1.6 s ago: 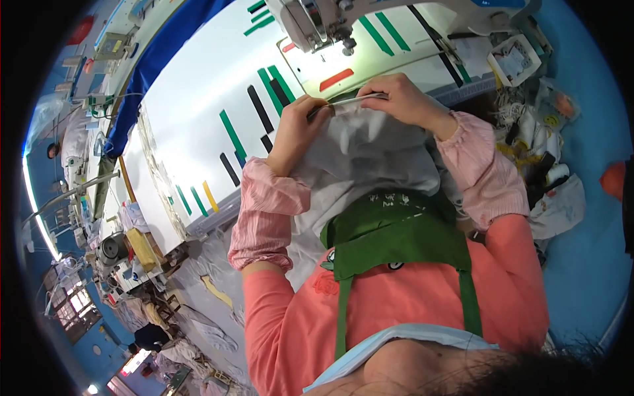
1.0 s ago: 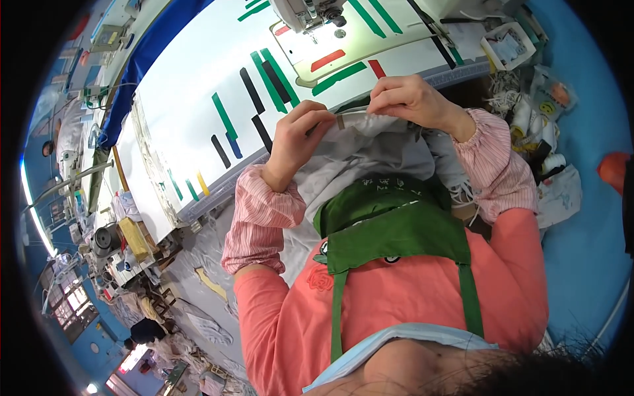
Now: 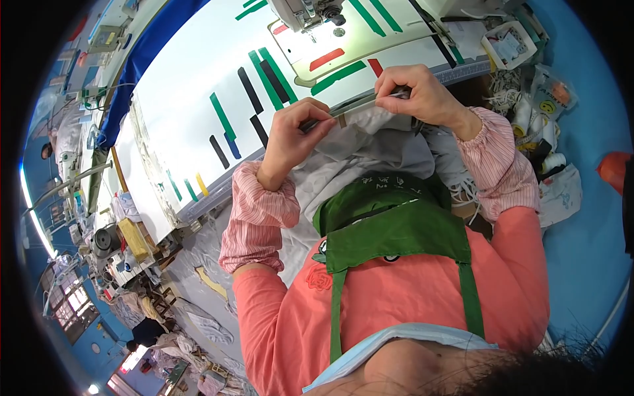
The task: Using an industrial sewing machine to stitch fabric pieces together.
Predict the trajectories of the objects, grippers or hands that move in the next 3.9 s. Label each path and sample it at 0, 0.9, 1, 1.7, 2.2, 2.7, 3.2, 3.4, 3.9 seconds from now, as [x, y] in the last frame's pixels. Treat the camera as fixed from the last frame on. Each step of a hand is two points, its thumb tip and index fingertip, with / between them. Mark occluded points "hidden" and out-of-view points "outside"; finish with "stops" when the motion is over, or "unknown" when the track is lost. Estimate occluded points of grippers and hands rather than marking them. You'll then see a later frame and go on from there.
light gray garment: [362, 150] [363, 148] [363, 151] [350, 124] [347, 114] stops
left hand: [332, 123]/[326, 120] [333, 126]/[333, 119] [335, 132]/[335, 126] [310, 63]/[305, 66] [306, 52]/[297, 57] [311, 50]/[303, 43] [303, 45]/[297, 40] stops
right hand: [384, 104]/[388, 100] [387, 108]/[388, 104] [389, 114]/[390, 110] [343, 50]/[344, 47] [334, 37]/[341, 31] [344, 34]/[344, 32] [339, 30]/[343, 27] [337, 30]/[340, 25] [341, 28]/[345, 22]

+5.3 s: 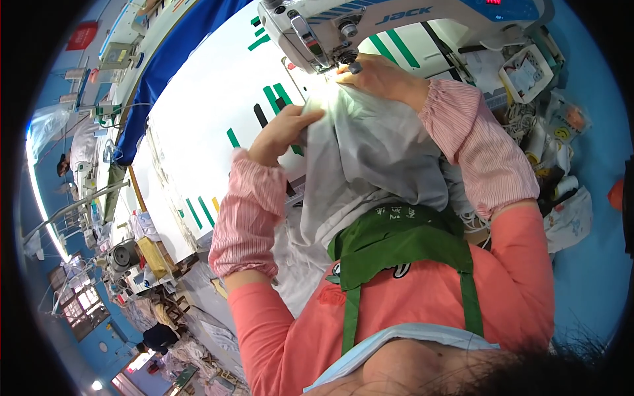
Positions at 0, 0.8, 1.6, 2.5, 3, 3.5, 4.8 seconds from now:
light gray garment: [365, 158] [352, 156] [359, 159] [364, 165] [318, 183] [264, 131] [246, 128]
left hand: [320, 109]/[318, 122] [288, 95]/[280, 111] [298, 84]/[313, 90] [329, 223]/[314, 210] [222, 265]/[208, 251] [240, 57]/[224, 46] [344, 120]/[340, 97]
right hand: [350, 83]/[339, 81] [348, 82]/[345, 76] [342, 73]/[356, 65] [405, 93]/[388, 88] [393, 99]/[380, 99] [352, 155]/[348, 153] [371, 178]/[373, 171]

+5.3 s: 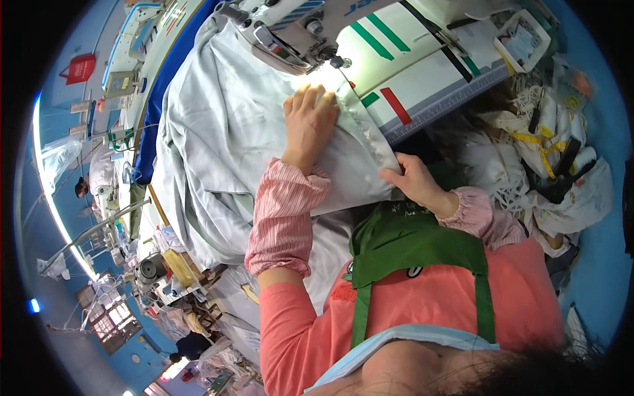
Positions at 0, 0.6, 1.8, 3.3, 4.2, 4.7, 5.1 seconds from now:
light gray garment: [248, 134] [258, 140] [247, 135] [248, 136] [223, 124] [220, 123] [218, 124]
left hand: [335, 108]/[331, 94] [343, 132]/[339, 127] [331, 105]/[338, 92] [360, 159]/[365, 146] [322, 98]/[324, 89] [315, 92]/[319, 81] [314, 91]/[318, 80]
right hand: [382, 173]/[384, 168] [389, 183]/[406, 180] [378, 161]/[383, 163] [388, 148]/[378, 140] [349, 85]/[342, 83] [351, 80]/[342, 75] [349, 77]/[340, 71]

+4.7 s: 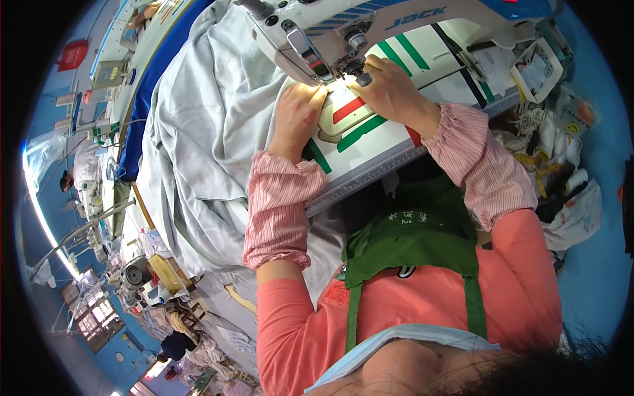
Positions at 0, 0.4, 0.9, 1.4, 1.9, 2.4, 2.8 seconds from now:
light gray garment: [216, 129] [214, 130] [213, 130] [212, 133] [214, 128] [228, 133] [237, 136]
left hand: [322, 101]/[327, 90] [320, 100]/[327, 88] [322, 98]/[328, 87] [320, 98]/[324, 91] [317, 107]/[311, 105] [350, 117]/[335, 96] [354, 120]/[345, 95]
right hand: [363, 92]/[353, 86] [360, 89]/[351, 81] [363, 67]/[355, 62] [352, 76]/[355, 70] [318, 180]/[316, 177] [384, 194]/[383, 181] unknown

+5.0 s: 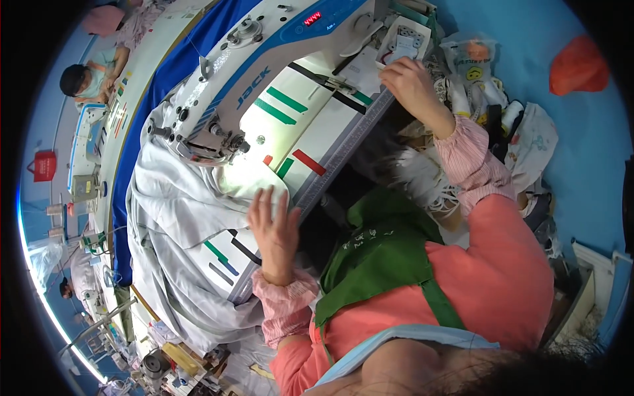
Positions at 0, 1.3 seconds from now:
left hand: [295, 211]/[285, 193] [290, 196]/[284, 181]
right hand: [385, 84]/[384, 78] [278, 121]/[278, 117]

